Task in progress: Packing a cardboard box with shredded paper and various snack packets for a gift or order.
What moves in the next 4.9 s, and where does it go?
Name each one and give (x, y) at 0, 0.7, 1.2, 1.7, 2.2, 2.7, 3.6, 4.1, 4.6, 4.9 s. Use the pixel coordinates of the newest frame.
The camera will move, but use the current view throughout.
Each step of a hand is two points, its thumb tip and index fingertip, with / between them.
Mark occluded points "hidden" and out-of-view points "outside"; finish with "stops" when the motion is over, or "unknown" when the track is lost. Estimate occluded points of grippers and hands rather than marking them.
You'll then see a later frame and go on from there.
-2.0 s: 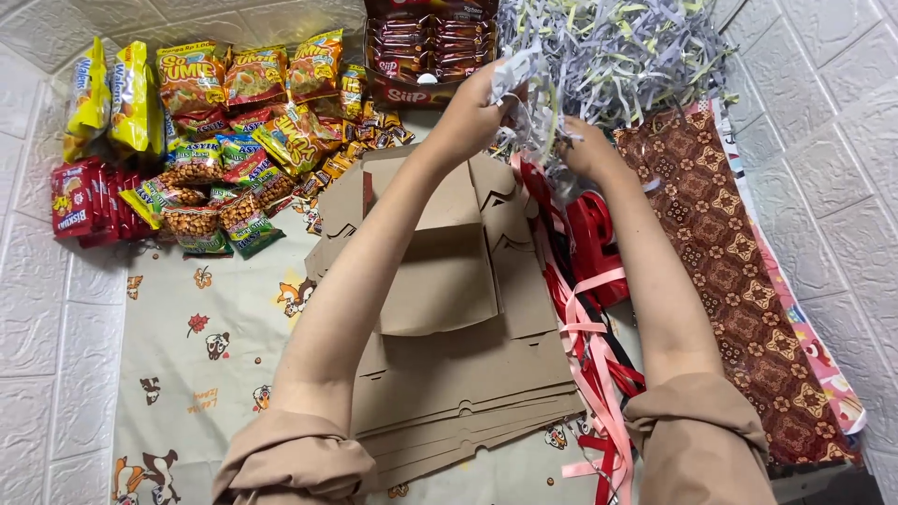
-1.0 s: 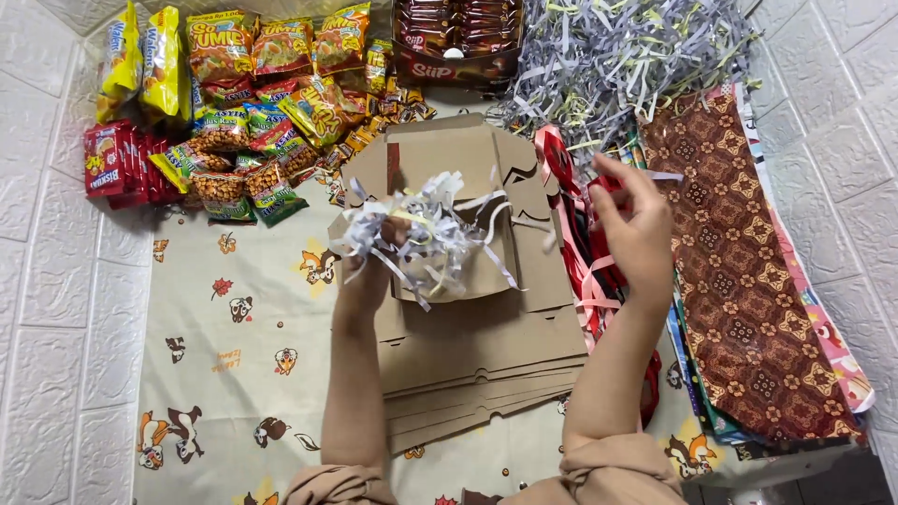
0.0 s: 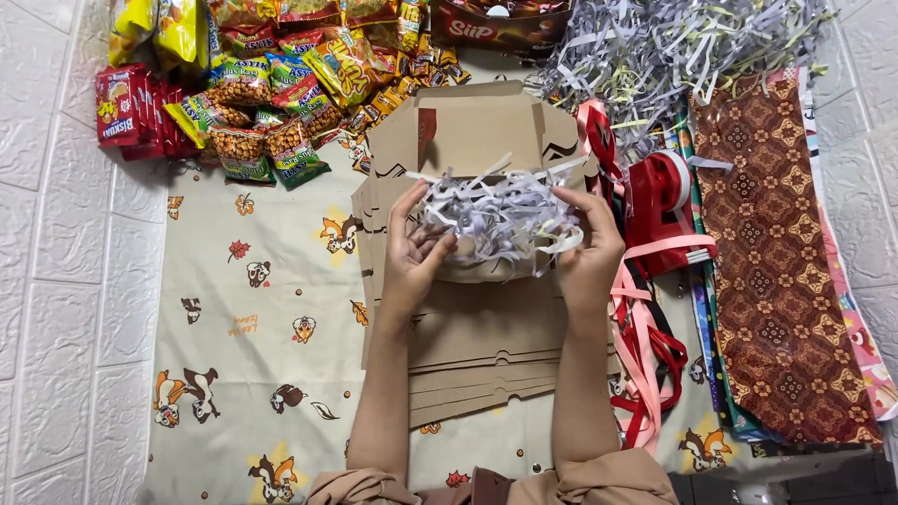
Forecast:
large clump of shredded paper: (497, 217) (477, 236) (476, 238) (480, 262) (489, 264) (481, 255) (487, 263) (478, 262) stops
open cardboard box: (480, 180) (480, 180) (477, 185) (482, 205) stops
left hand: (450, 235)/(421, 189) (420, 232)/(417, 205) (418, 246)/(424, 201) (427, 266)/(432, 240) (469, 273)/(482, 259) (485, 311)/(493, 275) (473, 275)/(490, 260) (536, 327)/(545, 305) (544, 331)/(535, 298) (542, 294)/(542, 286)
right hand: (562, 216)/(551, 192) (561, 237)/(571, 198) (536, 231)/(549, 190) (571, 249)/(572, 222) (540, 302)/(558, 253) (565, 252)/(562, 247) (578, 268)/(584, 243) (564, 251)/(566, 238) (569, 241)/(570, 228) (564, 240)/(563, 226)

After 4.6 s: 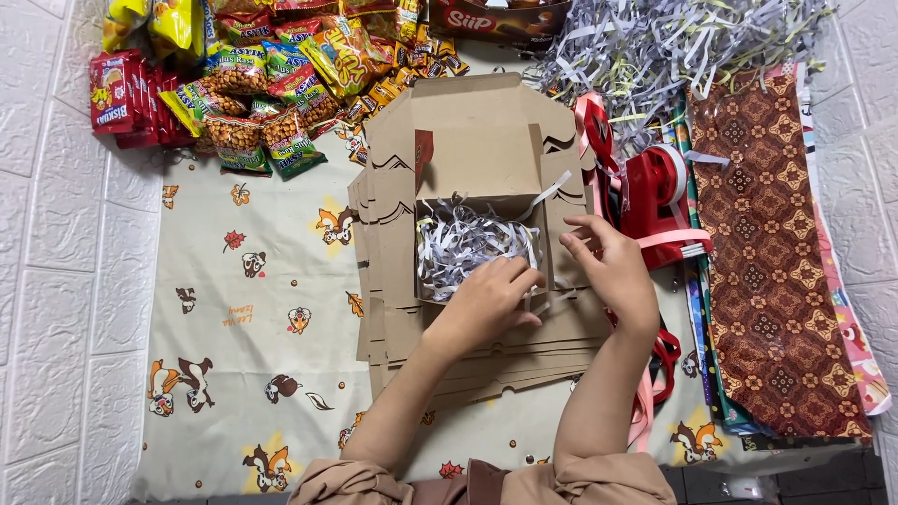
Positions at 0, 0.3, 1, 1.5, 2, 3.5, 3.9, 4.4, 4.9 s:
small tuft of shredded paper: hidden hidden hidden hidden hidden (698, 43) (594, 137) (610, 206) (575, 207)
left hand: (539, 323)/(530, 290) (538, 285)/(538, 278) (485, 270)/(495, 251) (503, 279)/(502, 255) (479, 271)/(483, 264) (494, 276)/(500, 262) (596, 207)/(573, 103) (538, 231)/(547, 228) (458, 244)/(462, 243)
right hand: (565, 233)/(567, 220) (560, 232)/(560, 218) (556, 223)/(553, 212) (509, 247)/(497, 231) (537, 227)/(526, 213) (690, 34)/(698, 26) (607, 157)/(600, 151) (632, 199)/(631, 192) (603, 211)/(598, 205)

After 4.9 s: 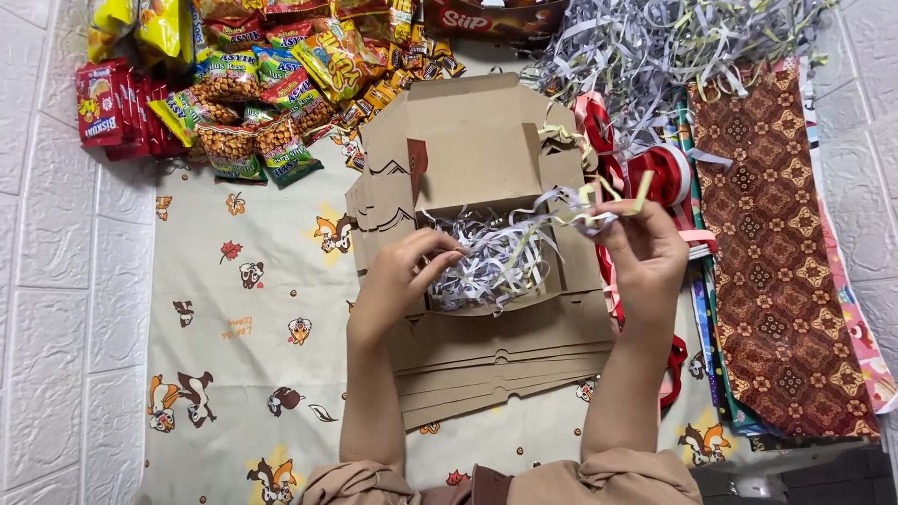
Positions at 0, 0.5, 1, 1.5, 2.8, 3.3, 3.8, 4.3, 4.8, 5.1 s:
small tuft of shredded paper: (578, 213) (518, 250) hidden hidden hidden hidden hidden hidden hidden hidden
pale yellow paper strands: (567, 140) (567, 140) (559, 134) (599, 168) (606, 244) hidden hidden hidden hidden hidden
left hand: (460, 253)/(463, 253) (474, 301)/(481, 277) (486, 306)/(491, 273) (481, 309)/(486, 279) (465, 273)/(468, 269) (466, 269)/(488, 263) (467, 271)/(482, 256) (488, 290)/(496, 249) (482, 288)/(492, 259) (481, 287)/(491, 262)
right hand: (607, 217)/(603, 211) (534, 230)/(528, 213) (563, 147)/(573, 123) (626, 168)/(629, 165) (638, 231)/(644, 229) (545, 238)/(529, 211) (550, 218)/(550, 206) (493, 274)/(483, 270) (546, 268)/(555, 246) (563, 270)/(563, 267)

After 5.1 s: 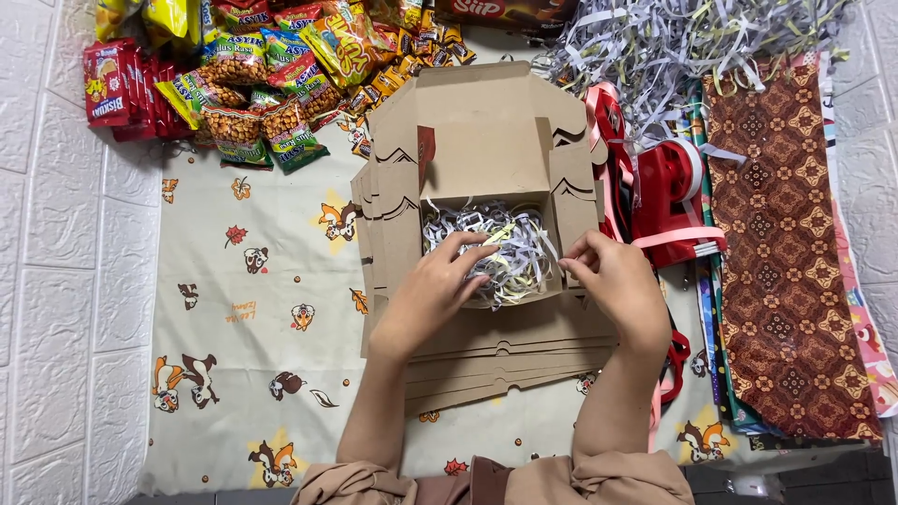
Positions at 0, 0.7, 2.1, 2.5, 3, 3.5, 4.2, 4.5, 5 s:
left hand: (485, 278)/(496, 253) (444, 274)/(451, 259) (458, 265)/(465, 248) (462, 268)/(471, 251) (476, 283)/(486, 259) (481, 282)/(487, 256) (484, 296)/(479, 267) (482, 291)/(474, 273) (475, 268)/(482, 254)
right hand: (569, 263)/(569, 260) (532, 266)/(520, 243) (513, 243)/(489, 219) (511, 255)/(500, 239) (496, 270)/(488, 257) (490, 267)/(480, 241) (495, 267)/(489, 248) (493, 268)/(488, 251) (541, 234)/(533, 218)

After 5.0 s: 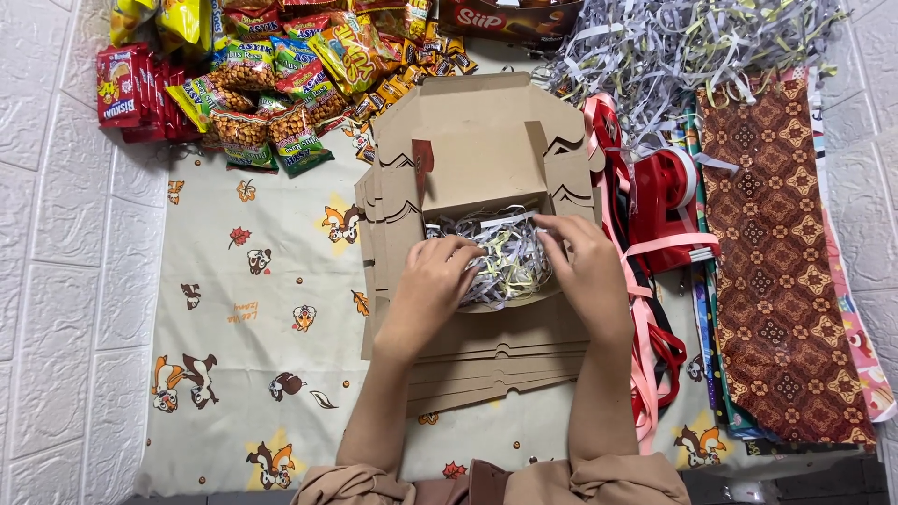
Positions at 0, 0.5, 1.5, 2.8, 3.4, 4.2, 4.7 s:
large clump of shredded paper: (494, 257) (473, 278) stops
yellow Walens Choco Soes packet: (129, 17) (129, 17) (129, 17) outside outside (375, 226) (461, 233)
left hand: (476, 269)/(483, 255) (432, 246)/(430, 219) (433, 257)/(438, 241) (312, 244)/(317, 230) (310, 246)/(317, 231) (288, 254)/(309, 195) (412, 243)/(400, 207)
right hand: (541, 236)/(533, 220) (578, 224)/(574, 209) (481, 255)/(467, 236) (158, 56)/(131, 7) outside (484, 225)/(461, 204) (536, 217)/(530, 198)

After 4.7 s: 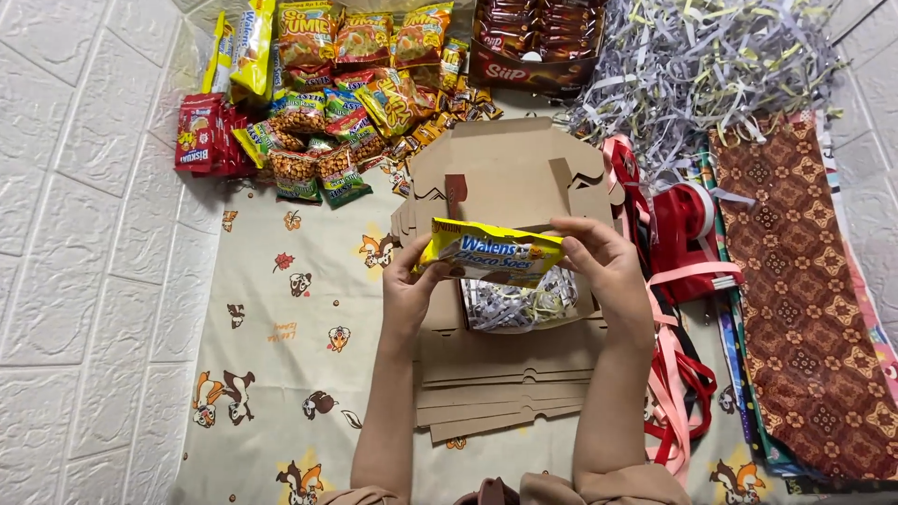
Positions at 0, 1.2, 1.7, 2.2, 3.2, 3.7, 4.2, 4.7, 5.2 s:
yellow Walens Choco Soes packet: (494, 252) (521, 265) (505, 253) (508, 251) (506, 256) (486, 260) (497, 259) stops
left hand: (447, 263)/(437, 231) (481, 271)/(468, 250) (463, 259)/(456, 253) (464, 258)/(458, 250) (453, 273)/(449, 235) (446, 269)/(441, 234) (452, 271)/(446, 235) (453, 270)/(448, 236) (450, 261)/(442, 234)
right hand: (564, 238)/(557, 221) (589, 228)/(580, 242) (553, 238)/(542, 226) (537, 254)/(541, 234) (532, 249)/(540, 226) (518, 251)/(529, 232) (536, 258)/(538, 234) (509, 296)/(489, 272) (531, 263)/(515, 254)

